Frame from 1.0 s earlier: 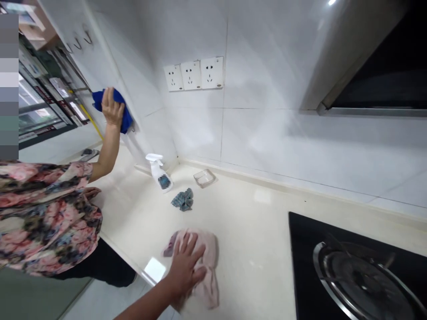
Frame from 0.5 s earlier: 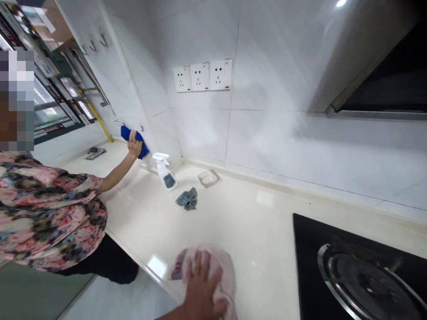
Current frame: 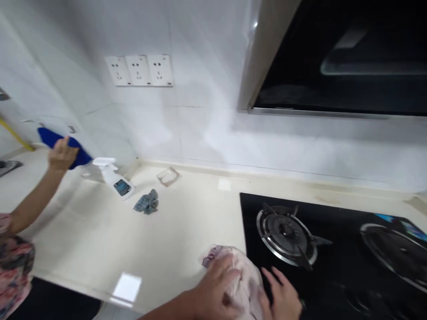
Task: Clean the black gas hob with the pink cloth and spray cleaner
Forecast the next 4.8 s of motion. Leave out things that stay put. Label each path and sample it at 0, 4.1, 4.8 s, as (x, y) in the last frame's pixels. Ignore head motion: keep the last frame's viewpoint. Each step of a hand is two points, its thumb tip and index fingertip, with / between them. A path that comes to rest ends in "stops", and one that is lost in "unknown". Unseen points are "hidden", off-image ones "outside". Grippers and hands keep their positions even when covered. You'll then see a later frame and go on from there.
pink cloth: (238, 279) outside outside
right hand: (250, 288)/(250, 269) outside outside

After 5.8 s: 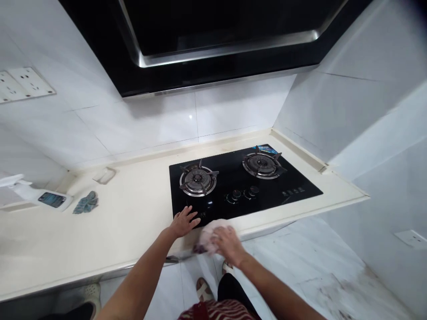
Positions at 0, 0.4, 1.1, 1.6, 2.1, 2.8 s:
pink cloth: (258, 224) (261, 224) (167, 256) (122, 271) (111, 278) (115, 278)
left hand: (196, 223)/(198, 215) (205, 233)/(201, 212) (188, 266)/(178, 238) (141, 276)/(132, 248) (134, 279)/(127, 254) (126, 277)/(131, 261)

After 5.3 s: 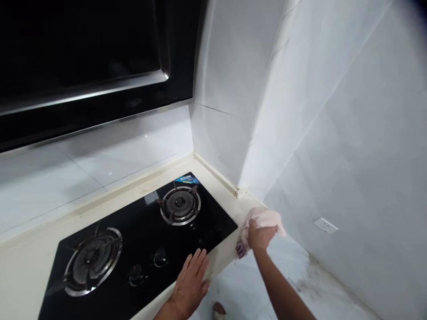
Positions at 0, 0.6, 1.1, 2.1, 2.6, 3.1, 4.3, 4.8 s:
pink cloth: (260, 228) (235, 211) (202, 178) (179, 264) (189, 249) hidden (151, 225) (150, 248)
left hand: (203, 279)/(209, 258) (209, 283)/(210, 259) (209, 276)/(215, 263) outside/(135, 314) outside/(134, 314) outside/(133, 317) outside/(136, 316) outside/(133, 317)
right hand: (243, 217)/(256, 212) (229, 223)/(230, 210) (194, 180)/(196, 174) (171, 291)/(169, 277) (177, 245)/(178, 243) unknown

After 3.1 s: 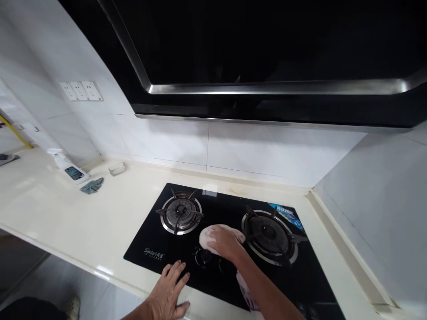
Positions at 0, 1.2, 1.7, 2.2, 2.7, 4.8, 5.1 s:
pink cloth: hidden (225, 218) (220, 237) (191, 242) hidden (236, 319) (248, 228)
left hand: (183, 303)/(189, 276) (183, 297)/(190, 276) (182, 299)/(190, 276) (185, 302)/(190, 277) (183, 296)/(189, 276) stops

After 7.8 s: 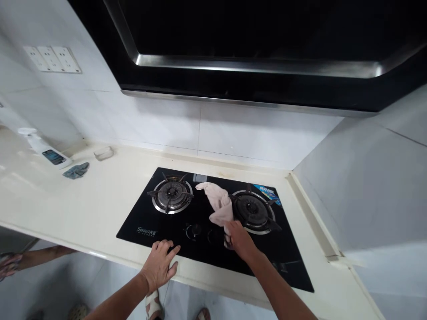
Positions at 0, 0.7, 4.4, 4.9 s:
pink cloth: (219, 204) (266, 248) (285, 190) (291, 206)
right hand: (229, 234)/(221, 225) (269, 244)/(280, 236) (277, 183)/(277, 180) (282, 200)/(282, 192)

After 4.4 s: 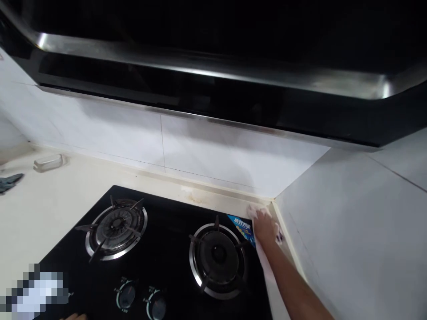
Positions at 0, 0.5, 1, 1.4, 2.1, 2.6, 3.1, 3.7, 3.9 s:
pink cloth: (264, 228) (269, 253) outside outside outside outside outside outside outside
right hand: (256, 218)/(257, 212) (260, 243)/(261, 231) outside outside outside outside outside outside outside

